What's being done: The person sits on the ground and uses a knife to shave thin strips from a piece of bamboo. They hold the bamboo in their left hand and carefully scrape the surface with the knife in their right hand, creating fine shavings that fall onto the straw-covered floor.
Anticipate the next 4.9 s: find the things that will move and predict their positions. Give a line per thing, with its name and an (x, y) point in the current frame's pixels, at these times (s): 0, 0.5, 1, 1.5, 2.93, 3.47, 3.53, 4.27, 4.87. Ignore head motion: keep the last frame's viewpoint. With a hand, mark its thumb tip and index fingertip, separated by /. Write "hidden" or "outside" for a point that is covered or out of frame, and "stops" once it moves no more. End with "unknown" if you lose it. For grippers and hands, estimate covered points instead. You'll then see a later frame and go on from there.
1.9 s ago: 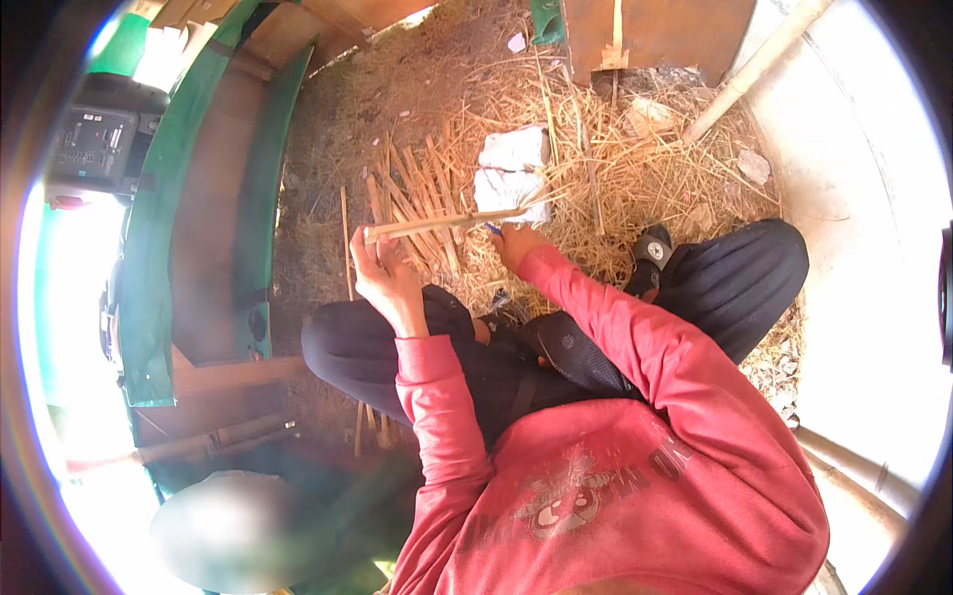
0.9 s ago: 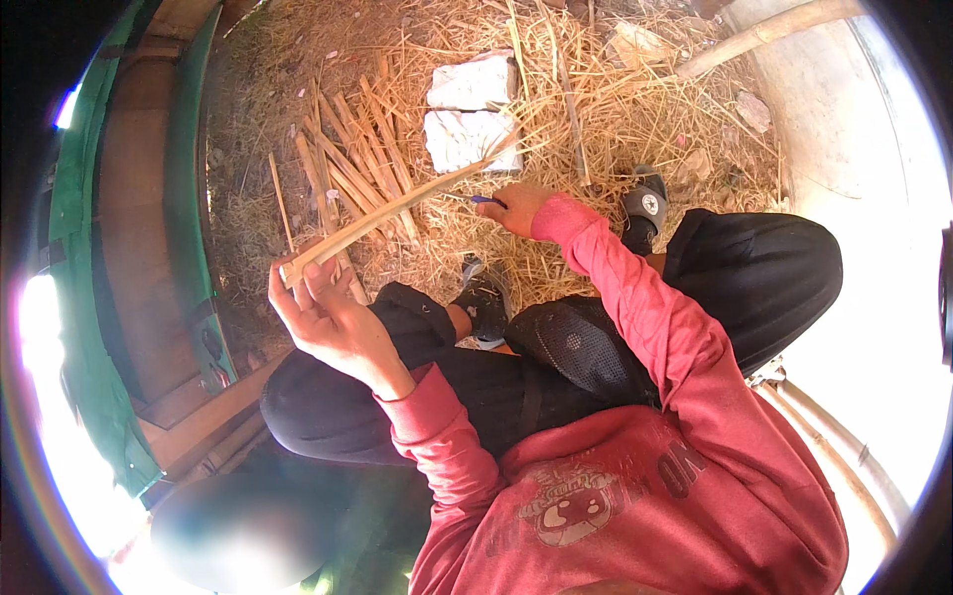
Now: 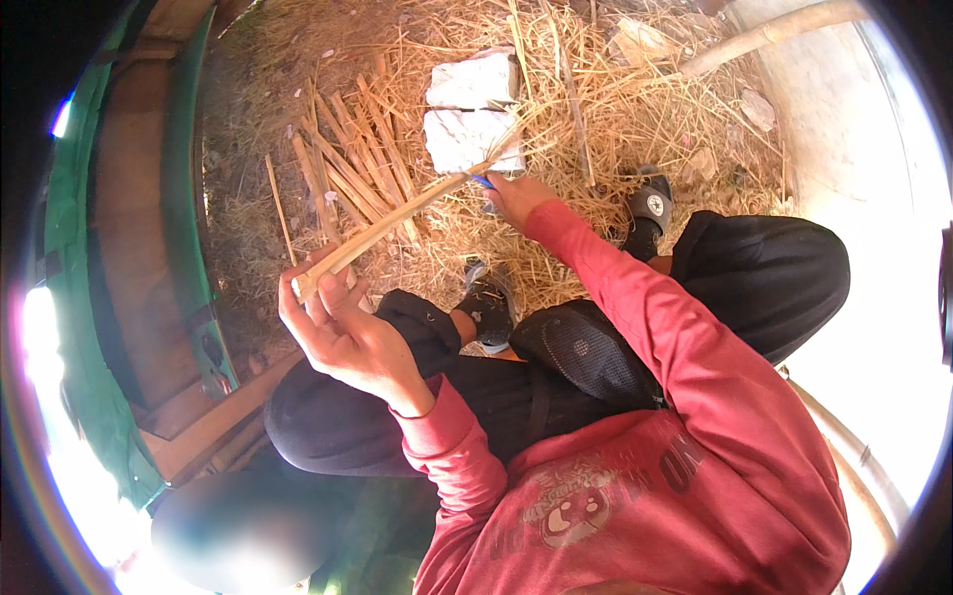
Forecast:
bamboo strip: (405, 211) (410, 211) (425, 215) (405, 220) (398, 224) (409, 220) (403, 222) (398, 219) (393, 221)
small blue-handled knife: (484, 181) (500, 157) (467, 210) (449, 201) (397, 230) (474, 199) (451, 200) (463, 182) (480, 212)
left hand: (318, 284)/(290, 270) (317, 290)/(296, 275) (343, 276)/(330, 249) (319, 280)/(296, 264) (330, 284)/(307, 260) (330, 279)/(309, 256) (331, 283)/(309, 262) (317, 273)/(293, 257) (308, 284)/(281, 276)
right hand: (490, 194)/(496, 186) (493, 162)/(498, 173) (458, 228)/(473, 219) (447, 217)/(461, 204) (403, 248)/(416, 233) (460, 211)/(477, 208) (453, 221)/(469, 211) (473, 199)/(485, 193) (479, 217)/(493, 214)

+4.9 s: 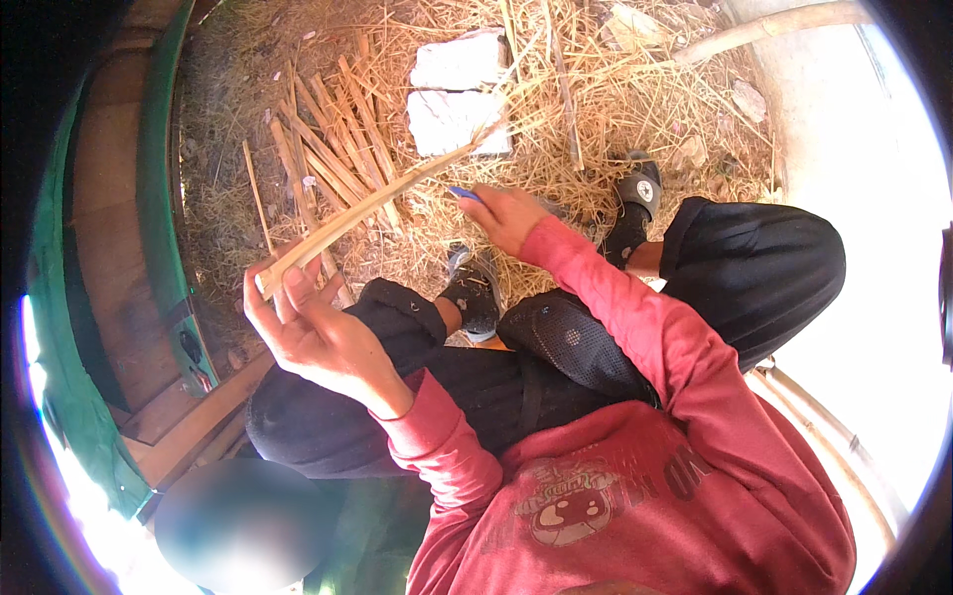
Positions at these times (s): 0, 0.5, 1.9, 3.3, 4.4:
bamboo strip: (375, 201) (387, 192) (375, 212) (392, 210) (387, 200)
small blue-handled knife: (465, 193) (481, 163) (407, 224) (447, 190) (462, 164)
left hand: (284, 272)/(255, 264) (293, 267)/(267, 252) (307, 267)/(277, 258) (317, 266)/(286, 256) (299, 269)/(269, 259)
right hand: (465, 198)/(478, 196) (470, 170)/(484, 175) (406, 248)/(423, 235) (442, 202)/(460, 194) (465, 172)/(478, 168)

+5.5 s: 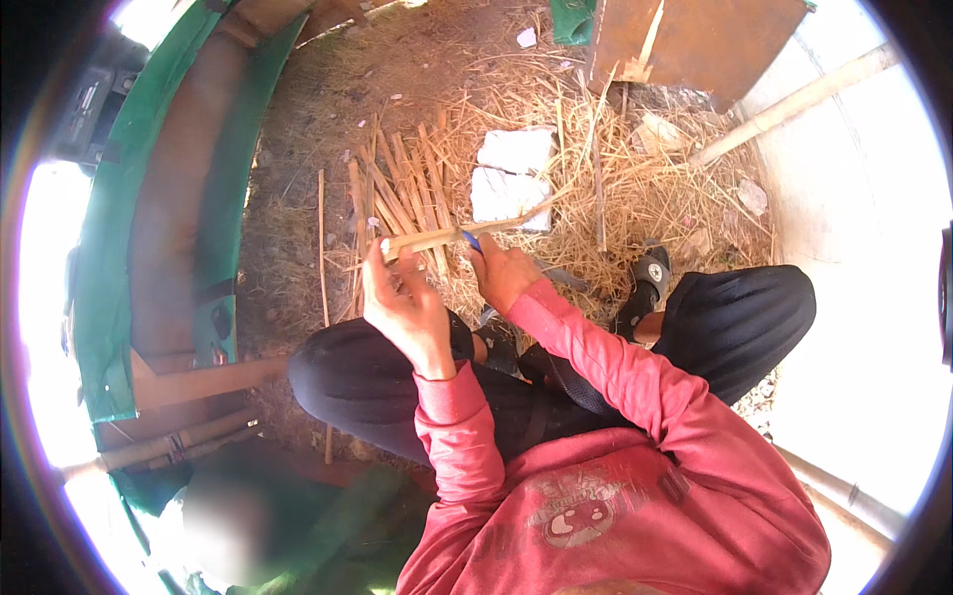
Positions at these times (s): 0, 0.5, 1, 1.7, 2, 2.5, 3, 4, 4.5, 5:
bamboo strip: (462, 232) (466, 233) (466, 228) (475, 216) (470, 217) (468, 223) (462, 228) (460, 226) (439, 233) (460, 228)
small blue-handled knife: (471, 239) (490, 252) (501, 234) (533, 219) (533, 219) (482, 237) (478, 232) (430, 237) (455, 232) (513, 231)
left hand: (406, 250)/(387, 240) (411, 248)/(392, 233) (410, 243)/(389, 230) (406, 237)/(382, 225) (404, 241)/(380, 229) (413, 242)/(402, 226) (412, 241)/(400, 226) (430, 240)/(415, 221) (384, 249)/(363, 238) (395, 244)/(374, 232)
right hand: (469, 255)/(480, 246) (482, 250)/(496, 243) (501, 248)/(511, 240) (514, 237)/(525, 235) (528, 241)/(540, 239) (489, 249)/(502, 249) (489, 248)/(497, 244) (502, 239)/(504, 237) (469, 246)/(483, 242) (486, 248)/(498, 248)

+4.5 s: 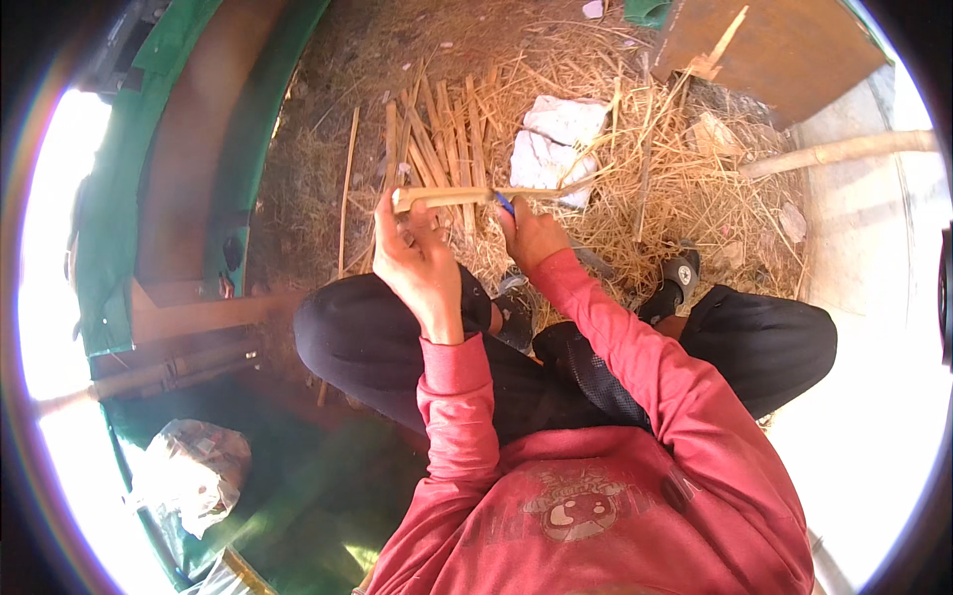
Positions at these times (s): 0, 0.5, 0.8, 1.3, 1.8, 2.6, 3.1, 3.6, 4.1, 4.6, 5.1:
bamboo strip: (479, 195) (503, 193) (501, 190) (523, 192) (501, 171) (502, 150) (486, 169) (488, 145) (513, 149) (501, 147) (499, 146)
small blue-handled knife: (505, 204) (563, 212) (549, 206) (591, 207) (600, 258) (591, 307) stops
large steel machete: (591, 262) (591, 262) (591, 262) (591, 262) (591, 262) (575, 249) (555, 229) (649, 221) (580, 222) (621, 108) (564, 136)
left hand: (417, 203)/(396, 187) (430, 200)/(408, 183) (419, 193)/(396, 178) (443, 196)/(420, 178) (427, 154)/(420, 137) (477, 112)/(452, 109) (465, 113)/(442, 107) (459, 107)/(439, 106) (488, 104)/(464, 103) (474, 105)/(451, 105) (465, 103)/(446, 108)
right hand: (504, 211)/(519, 209) (521, 216)/(534, 217) (521, 211)/(532, 211) (554, 211)/(565, 215) (580, 254)/(587, 258) (625, 278)/(627, 270) (624, 250)/(633, 249) (689, 220)/(697, 207) (606, 227)/(613, 226) (598, 167)/(586, 161) (617, 175)/(616, 181)

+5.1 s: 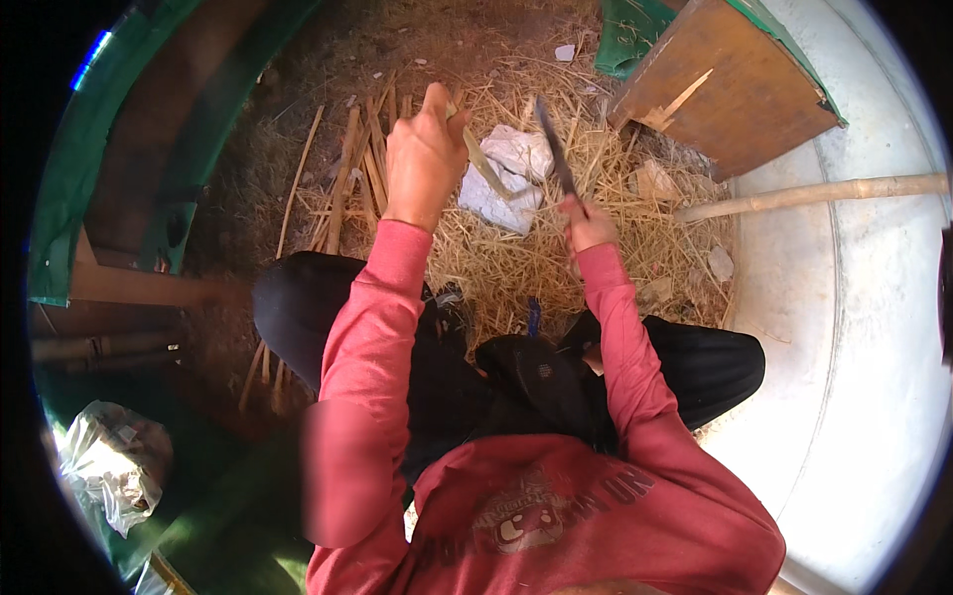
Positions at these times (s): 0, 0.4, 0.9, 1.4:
bamboo strip: (479, 158) (487, 158) (504, 186) (505, 194)
large steel machete: (557, 152) (554, 240) (601, 252) (583, 239)
left hand: (457, 112)/(440, 112) (460, 115)/(439, 110) (469, 152)/(450, 113) (498, 144)/(468, 126)
right hand: (567, 205)/(565, 211) (541, 256)/(547, 256) (591, 256)/(600, 248) (567, 274)/(569, 270)

